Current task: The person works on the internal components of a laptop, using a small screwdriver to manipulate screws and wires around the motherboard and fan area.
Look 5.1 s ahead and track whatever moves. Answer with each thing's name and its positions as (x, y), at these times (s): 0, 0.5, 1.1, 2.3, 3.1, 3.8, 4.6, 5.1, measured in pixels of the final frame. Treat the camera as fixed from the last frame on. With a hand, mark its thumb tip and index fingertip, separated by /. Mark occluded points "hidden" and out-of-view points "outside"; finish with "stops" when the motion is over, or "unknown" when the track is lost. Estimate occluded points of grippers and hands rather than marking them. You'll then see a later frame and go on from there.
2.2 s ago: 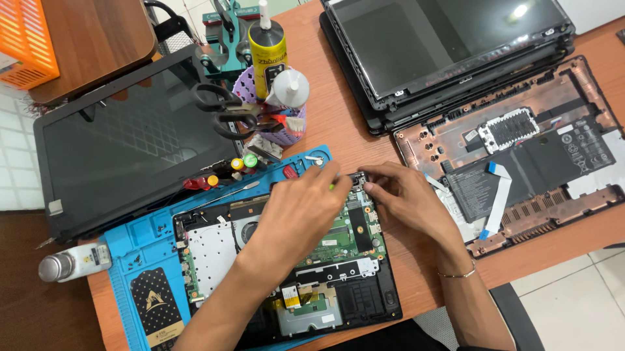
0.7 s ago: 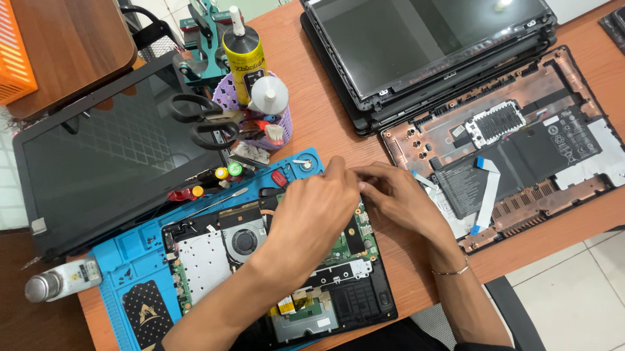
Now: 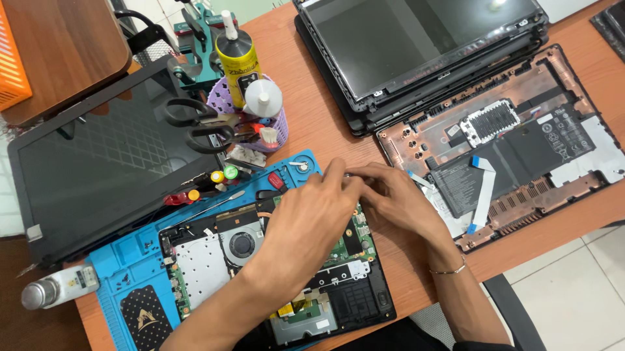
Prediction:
left hand: (332, 209)/(337, 196) (346, 194)/(332, 190) (336, 203)/(336, 194) (318, 207)/(327, 192) (332, 206)/(337, 187) (339, 195)/(332, 189) (332, 202)/(337, 189) (331, 201)/(336, 186)

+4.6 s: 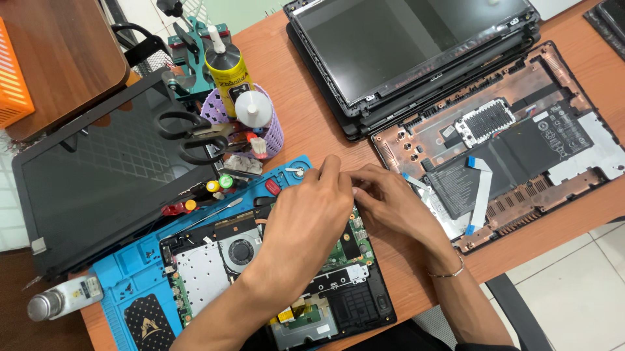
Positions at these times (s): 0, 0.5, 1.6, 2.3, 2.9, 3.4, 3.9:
left hand: (326, 205)/(330, 192) (324, 204)/(329, 190) (335, 206)/(336, 198) (336, 208)/(340, 192) (339, 207)/(340, 196) (331, 200)/(327, 194) (339, 207)/(340, 194)

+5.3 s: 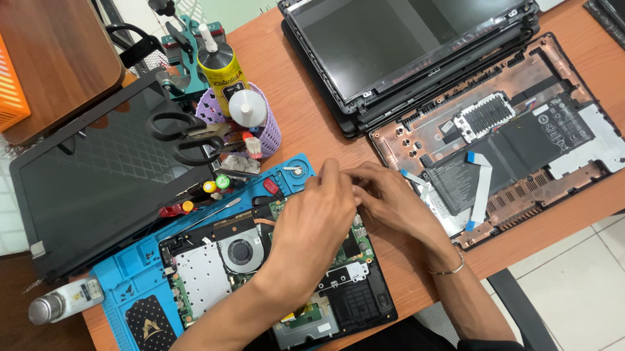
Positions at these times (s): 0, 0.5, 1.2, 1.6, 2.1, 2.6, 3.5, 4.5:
small lime-green screwdriver: hidden hidden hidden hidden hidden hidden (199, 273) (137, 311)
left hand: (336, 201)/(330, 193) (335, 208)/(339, 191) (335, 203)/(338, 188) (319, 204)/(322, 190) (330, 206)/(333, 196) (329, 202)/(329, 193) (193, 282)/(190, 277) (128, 326)/(135, 319)
right hand: (348, 192)/(344, 177) (352, 193)/(341, 175) (350, 190)/(345, 179) (350, 190)/(344, 176) (350, 191)/(345, 175) (350, 192)/(342, 173) (344, 189)/(344, 176) (333, 204)/(334, 180)

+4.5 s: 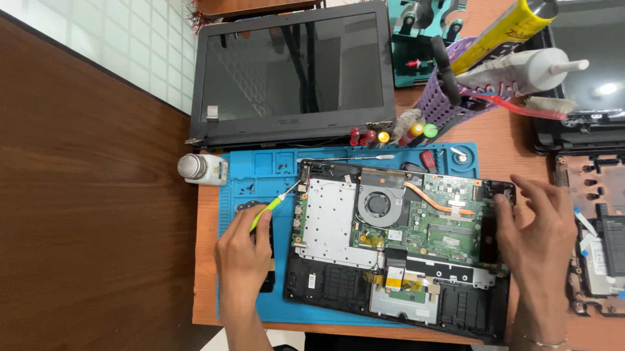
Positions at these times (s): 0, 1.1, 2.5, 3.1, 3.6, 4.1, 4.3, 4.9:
small lime-green screwdriver: (272, 205) (246, 206) (287, 211) (314, 223) (284, 225) (245, 211) (249, 206) (252, 205)
left hand: (265, 213)/(265, 210) (237, 214)/(238, 209) (270, 211)/(269, 215) (300, 223)/(297, 222) (269, 227)/(267, 229) (233, 214)/(236, 216) (238, 208)/(240, 211) (239, 207)/(241, 211)
right hand: (500, 198)/(516, 176) (330, 205)/(304, 177) (330, 206)/(328, 192) (354, 220)/(357, 212) (337, 212)/(331, 202) (286, 173)/(287, 165) (283, 170)/(282, 163) (298, 195)/(293, 181)

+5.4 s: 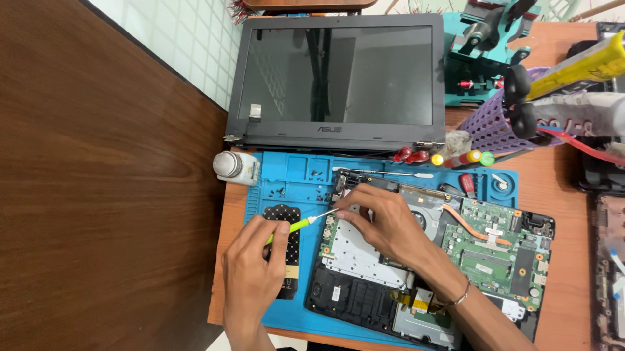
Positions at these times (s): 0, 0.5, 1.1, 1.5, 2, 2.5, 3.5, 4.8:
small lime-green screwdriver: (300, 224) (316, 237) (397, 242) (505, 230) (588, 216) (601, 212) (592, 200) hidden
tiny black screw: (337, 209) (360, 221) (427, 228) hidden hidden hidden hidden hidden
left hand: (283, 224)/(282, 226) (298, 238)/(294, 238) (391, 251)/(384, 236) (502, 240)/(487, 228) (588, 228)/(569, 217) (597, 219)/(581, 210) (608, 218)/(594, 208) (571, 220)/(594, 205)
right hand: (338, 216)/(337, 207) (362, 226)/(355, 225) (431, 233)/(423, 230) (509, 240)/(509, 208) (558, 231)/(564, 207) (552, 230)/(556, 209) (554, 226)/(557, 205) (558, 227)/(561, 205)

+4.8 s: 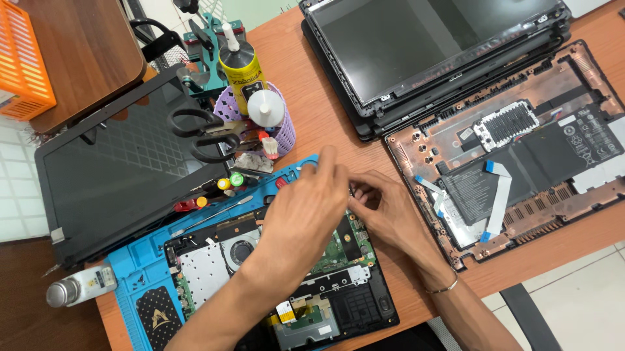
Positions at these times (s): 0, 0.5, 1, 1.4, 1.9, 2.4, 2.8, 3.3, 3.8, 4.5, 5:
left hand: (317, 206)/(325, 184) (334, 197)/(337, 185) (337, 194)/(335, 186) (337, 196)/(336, 184) (334, 187)/(322, 183) (340, 193)/(339, 184) (349, 194)/(350, 184) (328, 188)/(323, 182) (332, 191)/(330, 183) (344, 200)/(349, 188) (330, 187)/(327, 178)
right hand: (345, 201)/(345, 178) (350, 200)/(347, 182) (353, 199)/(348, 182) (353, 195)/(347, 179) (352, 196)/(347, 178) (355, 200)/(350, 183) (357, 203)/(351, 184) (353, 198)/(348, 180) (355, 200)/(352, 181) (358, 203)/(356, 189) (356, 198)/(349, 181)

